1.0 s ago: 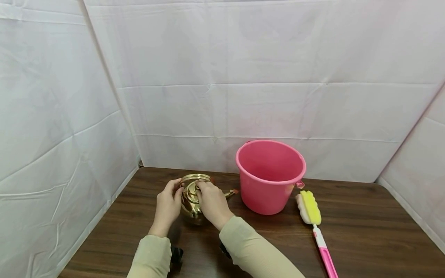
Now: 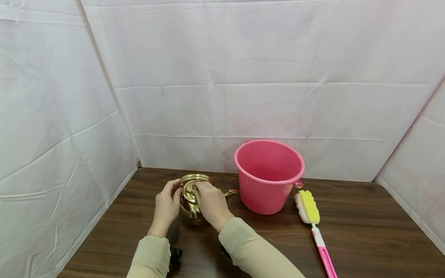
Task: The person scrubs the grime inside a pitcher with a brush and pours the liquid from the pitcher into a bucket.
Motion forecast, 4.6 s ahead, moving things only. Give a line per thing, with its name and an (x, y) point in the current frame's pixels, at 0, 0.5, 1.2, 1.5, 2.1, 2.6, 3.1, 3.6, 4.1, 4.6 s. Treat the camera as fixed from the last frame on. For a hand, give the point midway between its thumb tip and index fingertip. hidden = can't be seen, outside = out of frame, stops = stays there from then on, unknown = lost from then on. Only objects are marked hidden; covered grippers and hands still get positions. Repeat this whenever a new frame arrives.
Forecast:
gold teapot lid with knob: (195, 192) (194, 192) (195, 194) (195, 195) (196, 197) (198, 199) (198, 200) (199, 202) (201, 204) (203, 205)
right hand: (196, 186) (197, 186) (199, 187) (198, 188) (199, 191) (201, 192) (203, 193) (203, 195) (205, 196) (207, 198)

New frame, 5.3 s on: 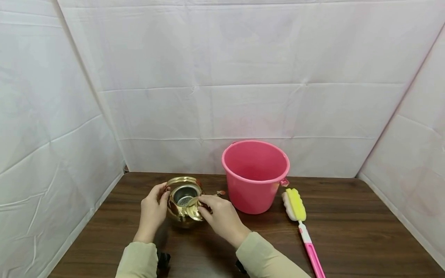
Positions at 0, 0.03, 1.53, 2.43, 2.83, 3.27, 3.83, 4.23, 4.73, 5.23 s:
gold teapot lid with knob: (196, 208) (196, 208) (214, 211) (223, 214) (226, 216) (229, 215) (234, 216) (236, 217) (242, 219) (247, 220)
right hand: (201, 200) (201, 200) (216, 203) (226, 206) (228, 207) (231, 208) (235, 209) (238, 210) (242, 211) (247, 212)

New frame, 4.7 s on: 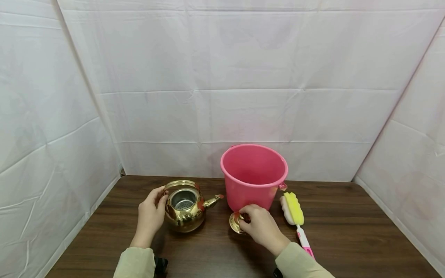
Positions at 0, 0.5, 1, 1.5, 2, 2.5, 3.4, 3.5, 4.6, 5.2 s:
gold teapot lid with knob: (240, 222) (245, 224) (248, 226) (253, 229) (256, 231) (259, 231) stops
right hand: (241, 214) (245, 216) (249, 218) (253, 221) (256, 223) (258, 224) (260, 224) (258, 224) (251, 217) (248, 217)

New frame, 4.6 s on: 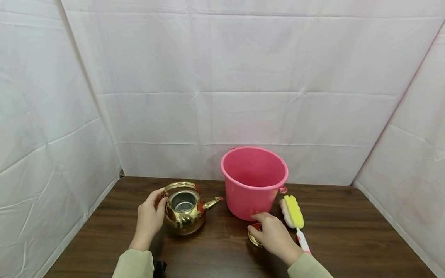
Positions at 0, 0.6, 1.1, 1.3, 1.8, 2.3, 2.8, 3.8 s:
right hand: (251, 220) (248, 220) (245, 220) (244, 220) (239, 220) (236, 220) (232, 220) (224, 220)

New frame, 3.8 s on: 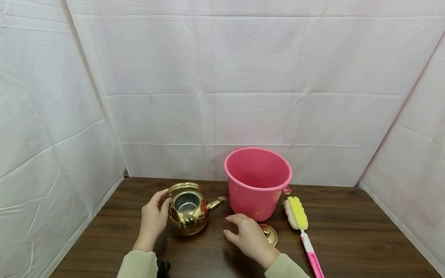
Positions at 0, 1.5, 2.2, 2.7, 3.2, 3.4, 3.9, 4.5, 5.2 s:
right hand: (227, 221) (214, 216) (209, 214) (205, 213) (201, 212) (199, 211) (196, 210) (191, 210) (189, 213)

